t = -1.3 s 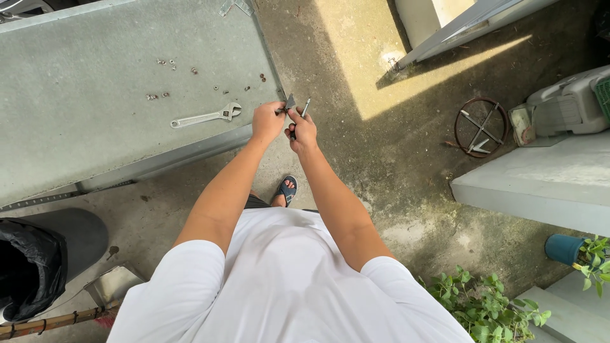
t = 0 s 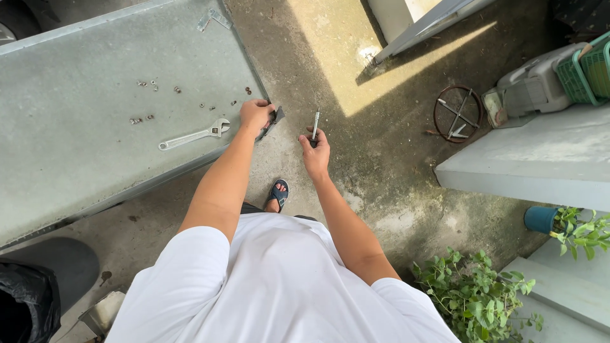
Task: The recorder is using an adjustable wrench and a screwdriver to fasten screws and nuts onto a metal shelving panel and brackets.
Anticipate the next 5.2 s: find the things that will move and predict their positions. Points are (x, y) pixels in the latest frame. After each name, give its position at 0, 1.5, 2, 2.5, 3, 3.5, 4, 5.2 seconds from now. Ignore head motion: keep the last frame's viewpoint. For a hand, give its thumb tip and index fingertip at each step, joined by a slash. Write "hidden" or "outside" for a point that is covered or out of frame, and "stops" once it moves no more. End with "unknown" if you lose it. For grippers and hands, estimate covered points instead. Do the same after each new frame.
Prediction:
silver adjustable wrench: (195, 136) (195, 136) (195, 136) (231, 142) (259, 143) (265, 143) (282, 141) hidden
black-handled screwdriver: (315, 131) (314, 156) (315, 157) (316, 159) (310, 162) (303, 164) (306, 161) (310, 165)
left hand: (275, 105)/(272, 105) (296, 147)/(293, 143) (267, 145)/(264, 137) (236, 157)/(233, 150) (250, 145)/(249, 140) (254, 138)/(253, 139) (271, 143)/(271, 143) (293, 151)/(295, 146)
right hand: (300, 136)/(306, 128) (314, 162)/(311, 155) (314, 164)/(314, 155) (321, 159)/(314, 163) (314, 161)/(307, 167) (305, 162)/(300, 173) (309, 157)/(302, 170) (310, 163)/(307, 173)

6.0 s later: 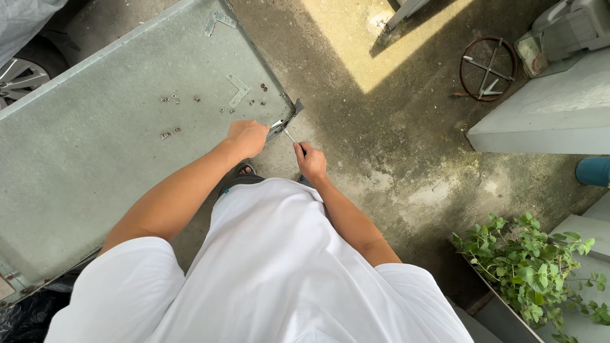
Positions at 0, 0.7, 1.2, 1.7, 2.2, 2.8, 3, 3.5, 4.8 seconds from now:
silver adjustable wrench: (271, 128) (274, 125) hidden hidden hidden (307, 82) (294, 100) (273, 118) (271, 101)
left hand: (257, 138)/(262, 134) (262, 130)/(264, 129) (272, 124)/(275, 122) (287, 106)/(292, 103) (311, 86)/(307, 90) (319, 74)/(308, 85) (315, 73)/(305, 82) (281, 110)/(281, 122) (286, 86)/(281, 103)
right hand: (295, 144)/(297, 147) (298, 142)/(297, 153) (296, 140)/(297, 152) (297, 141)/(298, 146) (296, 143)/(296, 147) (297, 146)/(296, 150) (302, 143)/(293, 150) (302, 143)/(296, 146) (309, 140)/(309, 139)

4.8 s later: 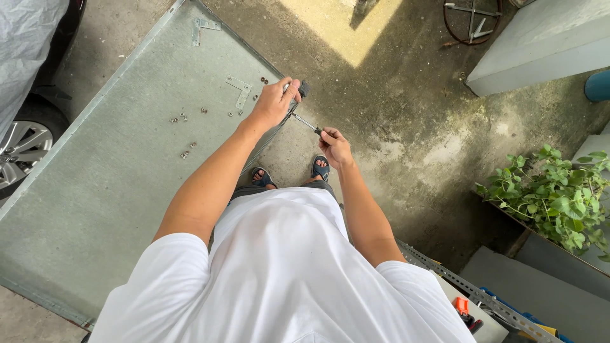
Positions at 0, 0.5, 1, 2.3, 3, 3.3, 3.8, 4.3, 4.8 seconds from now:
silver adjustable wrench: (289, 100) (286, 98) (287, 96) (287, 96) (281, 93) (280, 92) (280, 92) (278, 91) (256, 98)
left hand: (298, 81)/(296, 99) (296, 82)/(294, 99) (294, 76)/(293, 95) (293, 68)/(294, 89) (290, 68)/(290, 87) (288, 66)/(289, 87) (285, 62)/(286, 84) (277, 56)/(278, 79) (228, 70)/(240, 85)

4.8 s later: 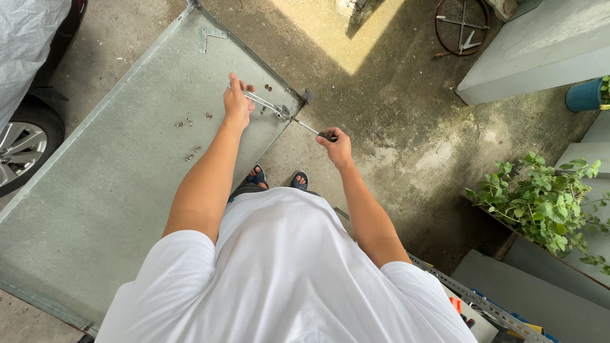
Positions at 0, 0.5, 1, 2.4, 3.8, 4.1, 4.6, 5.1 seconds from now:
silver adjustable wrench: (259, 101) (244, 109) (227, 126) (244, 125) (187, 133) (216, 133) (251, 89) (264, 107)
black-handled screwdriver: (318, 133) (320, 136) (304, 125) (302, 120) (284, 111) (295, 123) (306, 131) (303, 126)
left hand: (232, 74)/(244, 88) (231, 75)/(240, 96) (271, 109)/(268, 108) (279, 117)/(278, 115) (219, 106)/(215, 104) (252, 111)/(247, 112) (244, 60)/(257, 89) (251, 95)/(270, 106)
right hand: (317, 138)/(322, 134) (318, 141)/(321, 136) (294, 119)/(291, 118) (291, 114)/(290, 117) (274, 118)/(278, 114) (288, 125)/(288, 127) (302, 135)/(305, 128) (300, 129)/(301, 125)

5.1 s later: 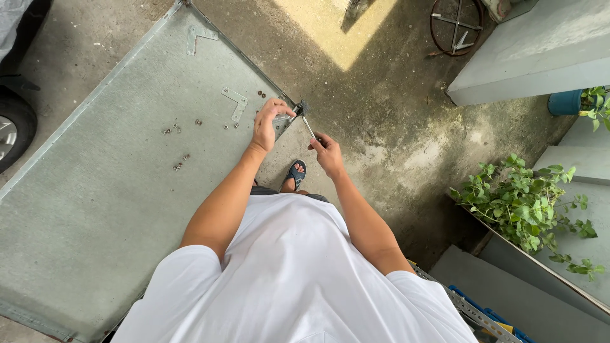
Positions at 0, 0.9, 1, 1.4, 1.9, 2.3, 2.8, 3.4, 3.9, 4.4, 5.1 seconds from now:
silver adjustable wrench: (283, 121) (283, 129) (284, 128) (284, 130) (285, 133) (291, 127) (292, 131) (291, 132) (285, 133) (277, 119) hidden
left hand: (271, 109)/(288, 119) (277, 134)/(275, 133) (277, 133)/(277, 132) (276, 138)/(276, 137) (284, 137)/(279, 139) (283, 139)/(282, 139) (289, 133)/(285, 139) (294, 136)/(290, 138) (286, 138)/(283, 132) (275, 117)/(272, 117) (295, 121)/(291, 118)
right hand: (311, 139)/(311, 134) (314, 139)/(314, 135) (314, 139)/(314, 135) (316, 137)/(315, 137) (317, 132)/(314, 144) (315, 136)/(316, 140) (323, 130)/(314, 139) (323, 127)/(326, 141) (320, 128)/(323, 142) (319, 126)/(322, 142) (316, 130)/(319, 146)

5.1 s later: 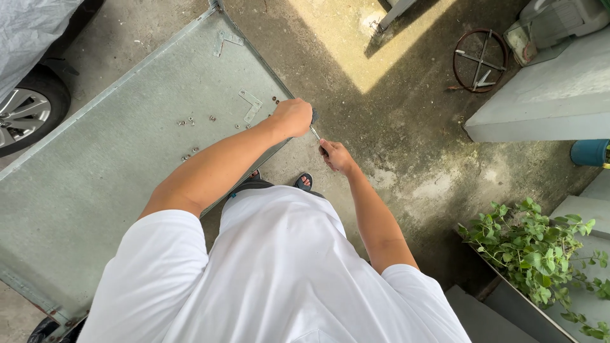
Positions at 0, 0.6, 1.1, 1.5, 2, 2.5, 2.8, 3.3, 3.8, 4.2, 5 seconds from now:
silver adjustable wrench: hidden hidden (293, 128) (292, 132) (291, 134) (301, 120) (303, 117) (307, 113) (292, 129) (290, 130) (292, 120)
left hand: (301, 126)/(298, 122) (296, 125)/(294, 123) (287, 138)/(285, 139) (283, 141)/(283, 139) (282, 142)/(285, 134) (289, 124)/(289, 125) (298, 124)/(299, 123) (294, 114)/(294, 113) (288, 134)/(286, 133) (281, 137)/(285, 126) (287, 115)/(277, 123)
right hand: (322, 138)/(323, 154) (320, 137)/(323, 154) (319, 137)/(321, 153) (320, 136)/(322, 153) (319, 138)/(321, 153) (319, 139)/(314, 151) (320, 138)/(314, 145) (320, 138)/(321, 145) (320, 139)/(322, 144) (319, 137)/(322, 144) (322, 136)/(315, 137)

